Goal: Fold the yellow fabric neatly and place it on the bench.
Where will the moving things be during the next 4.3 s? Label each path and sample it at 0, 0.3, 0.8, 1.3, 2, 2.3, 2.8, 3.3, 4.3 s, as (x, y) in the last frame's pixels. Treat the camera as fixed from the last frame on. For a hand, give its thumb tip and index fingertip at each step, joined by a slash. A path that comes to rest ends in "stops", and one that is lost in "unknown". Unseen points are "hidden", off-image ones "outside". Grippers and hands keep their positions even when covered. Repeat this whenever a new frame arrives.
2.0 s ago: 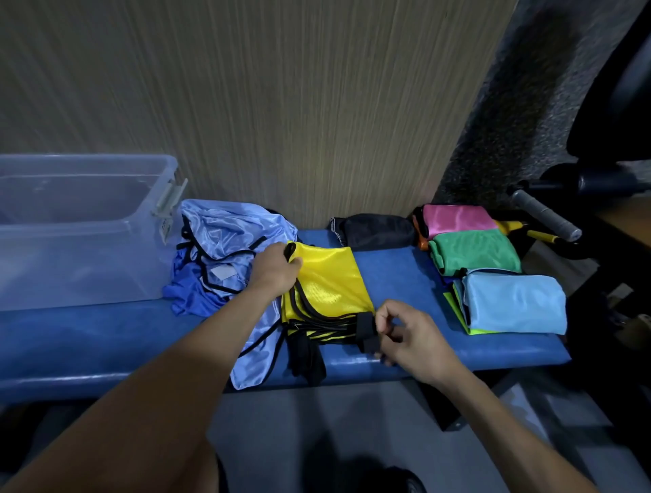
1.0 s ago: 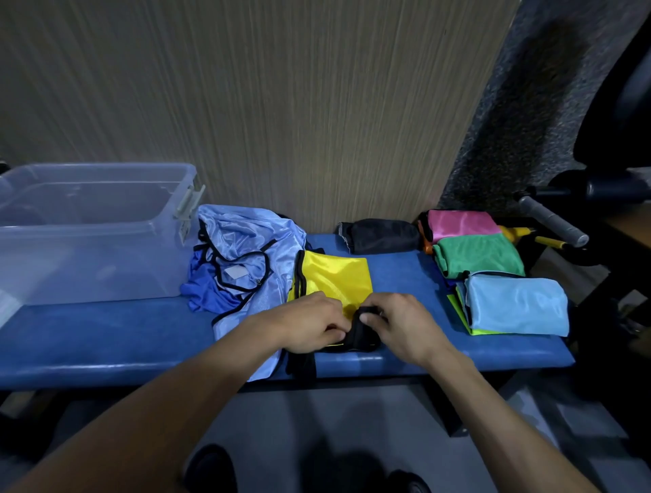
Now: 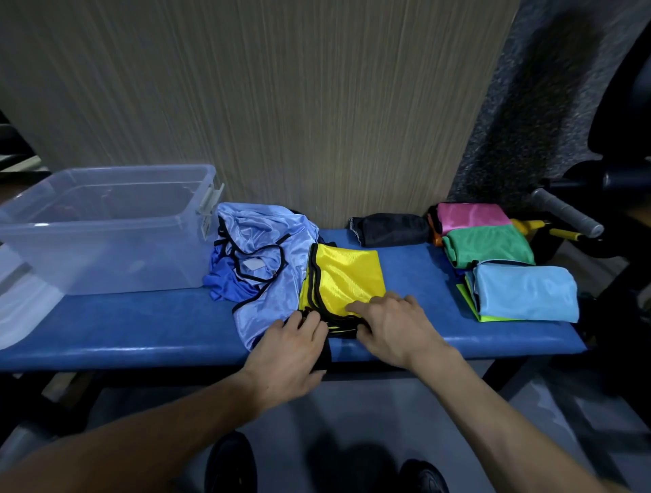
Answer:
yellow fabric bib with black trim: (344, 287) (345, 286) (352, 284) (346, 284) (357, 306) (352, 302) (346, 299) (354, 298) (382, 292)
left hand: (318, 383)/(309, 345) (326, 347)/(325, 344) (338, 302)/(349, 289) (332, 306)/(323, 301) (334, 301)/(321, 318) (324, 286)/(300, 301) (317, 267)/(310, 291) (314, 272)/(321, 265) (353, 272)/(349, 285)
right hand: (360, 320)/(351, 304) (355, 336)/(333, 301) (374, 376)/(343, 326) (363, 333)/(348, 297) (389, 310)/(389, 311) (383, 276)/(384, 288) (377, 271)/(387, 277) (380, 263)/(385, 277) (402, 242)/(412, 251)

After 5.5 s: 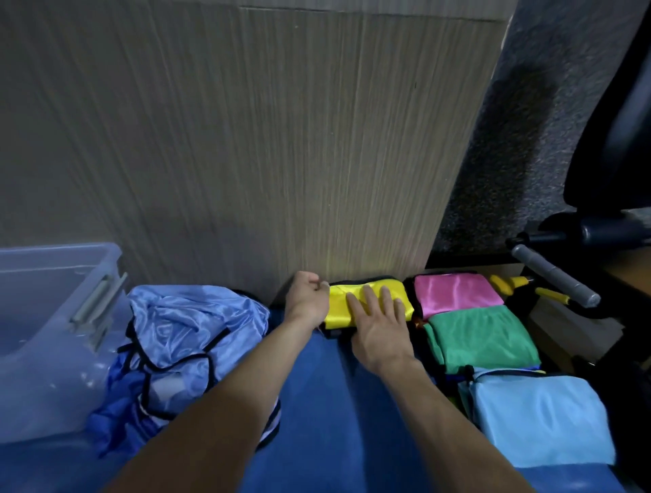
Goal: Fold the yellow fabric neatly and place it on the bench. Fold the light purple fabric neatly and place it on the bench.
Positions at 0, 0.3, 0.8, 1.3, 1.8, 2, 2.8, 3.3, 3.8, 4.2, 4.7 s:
yellow fabric bib with black trim: (366, 298) (341, 342) stops
light purple fabric bib with black trim: (198, 341) (198, 341) (220, 369) (246, 390) (254, 393) (264, 381) (252, 423) (239, 425) (289, 421) (330, 380) (340, 440)
left hand: (322, 283)/(320, 280) (240, 333)/(253, 335) outside (181, 438)/(184, 454) (195, 448)/(185, 420) (214, 458)/(191, 430) (111, 369)/(111, 380) outside/(135, 474) outside outside/(230, 411) (234, 391)/(236, 408)
right hand: (360, 330)/(353, 287) (323, 353)/(325, 300) (227, 483)/(227, 456) (267, 420)/(266, 451) (283, 428)/(274, 428) (322, 403)/(306, 405) (389, 478)/outside outside/(335, 481) outside/(233, 457) (396, 356)/(385, 334) (342, 374)/(396, 319)

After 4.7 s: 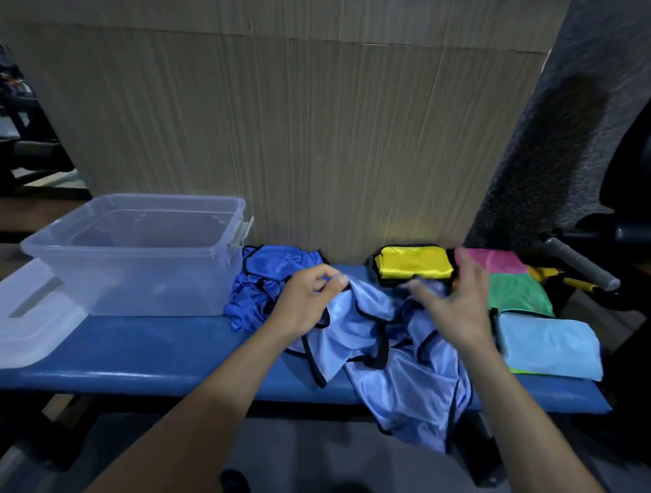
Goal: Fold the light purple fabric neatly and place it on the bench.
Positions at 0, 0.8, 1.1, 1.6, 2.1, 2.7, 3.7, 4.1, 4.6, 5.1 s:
light purple fabric bib with black trim: (392, 351) (387, 347) (395, 353) (405, 369) (349, 342) (341, 357) (314, 367) (363, 351) (426, 419) (376, 410)
left hand: (344, 279)/(345, 288) (282, 345)/(290, 336) (297, 288)/(296, 297) (326, 318)/(353, 309) (462, 83)/(420, 132) (416, 146)/(417, 150) (419, 134)/(410, 151) (382, 194)/(366, 239) (442, 283)/(445, 288) (373, 276)/(347, 295)
right hand: (409, 280)/(446, 254) (414, 294)/(419, 272) (410, 278)/(416, 293) (439, 217)/(443, 254) (444, 109)/(426, 107) (413, 142)/(412, 154) (439, 173)/(419, 198) (456, 77)/(462, 120) (445, 190)/(442, 179) (456, 203)/(438, 202)

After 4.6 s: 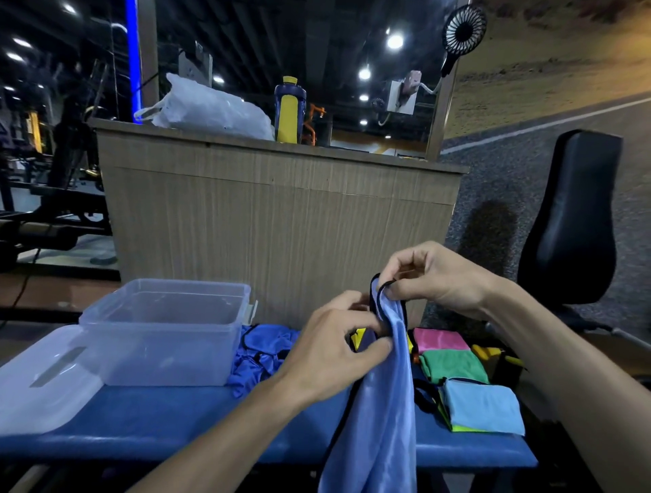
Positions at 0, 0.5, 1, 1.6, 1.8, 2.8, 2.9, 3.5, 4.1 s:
light purple fabric bib with black trim: (381, 407) (358, 411) (360, 397) (364, 422) (363, 424) (342, 408) (340, 406) (310, 395) (301, 379)
left hand: (386, 340)/(388, 342) (354, 339)/(340, 351) (330, 355)/(314, 367) (367, 340)/(368, 325) (368, 343)/(363, 354) (244, 336)/(230, 347) (245, 330)/(235, 333) (214, 273)/(220, 269) (200, 273)/(219, 257)
right hand: (386, 297)/(382, 294) (391, 303)/(382, 303) (396, 300)/(402, 298) (380, 322)/(382, 320) (379, 324)/(380, 321) (434, 298)/(439, 301) (432, 305)/(438, 306) (437, 317)/(421, 305) (447, 325)/(436, 309)

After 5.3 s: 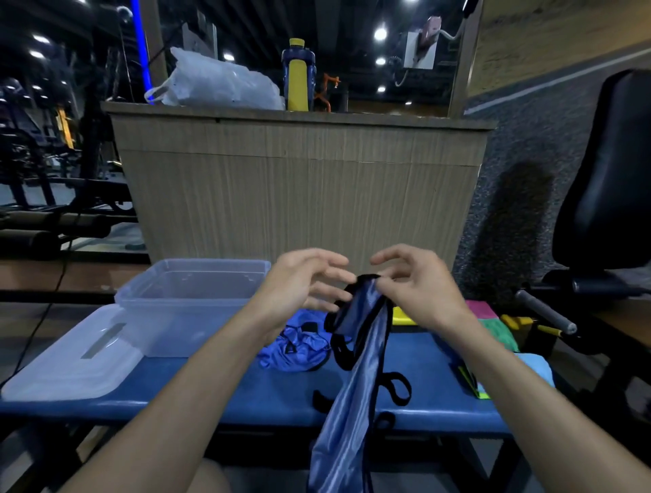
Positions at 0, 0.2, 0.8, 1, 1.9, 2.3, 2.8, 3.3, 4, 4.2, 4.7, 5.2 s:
light purple fabric bib with black trim: (354, 386) (374, 375) (381, 357) (361, 371) (390, 361) (334, 353) (431, 349) (362, 333) (333, 346) (333, 346) (356, 347) (372, 331)
left hand: (325, 264)/(344, 265) (310, 283)/(333, 277) (330, 314)/(309, 317) (345, 258)/(318, 264) (329, 246)/(322, 243) (352, 208)/(326, 216) (402, 218)/(415, 226) (248, 333)/(258, 335) (322, 358)/(317, 356) (377, 373)/(376, 376) (423, 331)/(409, 344) (433, 322)/(426, 322)
right hand: (382, 284)/(372, 267) (400, 258)/(385, 242) (417, 251)/(404, 232) (421, 268)/(411, 251) (425, 242)/(416, 226) (412, 260)/(402, 245) (460, 247)/(454, 232) (281, 289)/(275, 286) (346, 321)/(345, 315) (436, 325)/(438, 319) (449, 340)/(472, 353) (456, 328)/(459, 331)

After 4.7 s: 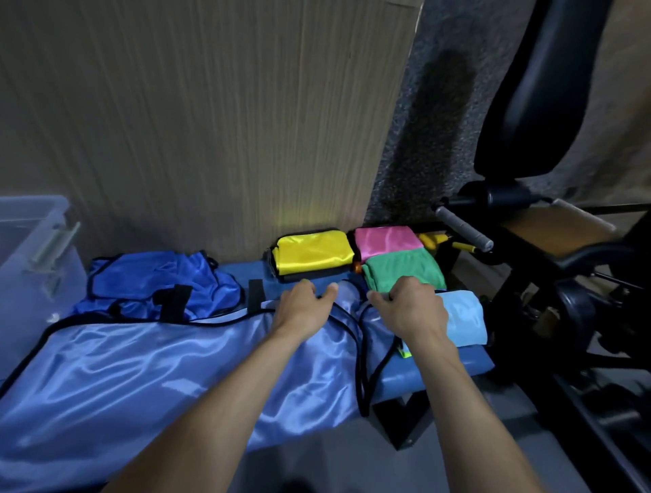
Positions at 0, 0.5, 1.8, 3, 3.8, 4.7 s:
light purple fabric bib with black trim: (188, 386) (198, 375) (171, 407) (174, 403) (170, 426) (197, 409)
left hand: (335, 282)/(317, 303) (349, 275)/(338, 276) (341, 266)/(319, 282) (340, 283)/(330, 241) (361, 293)/(363, 250) (361, 401)/(356, 369)
right hand: (369, 290)/(398, 306) (380, 277)/(384, 281) (374, 301)/(373, 303) (372, 287)/(377, 303) (371, 276)/(366, 290) (402, 275)/(399, 294)

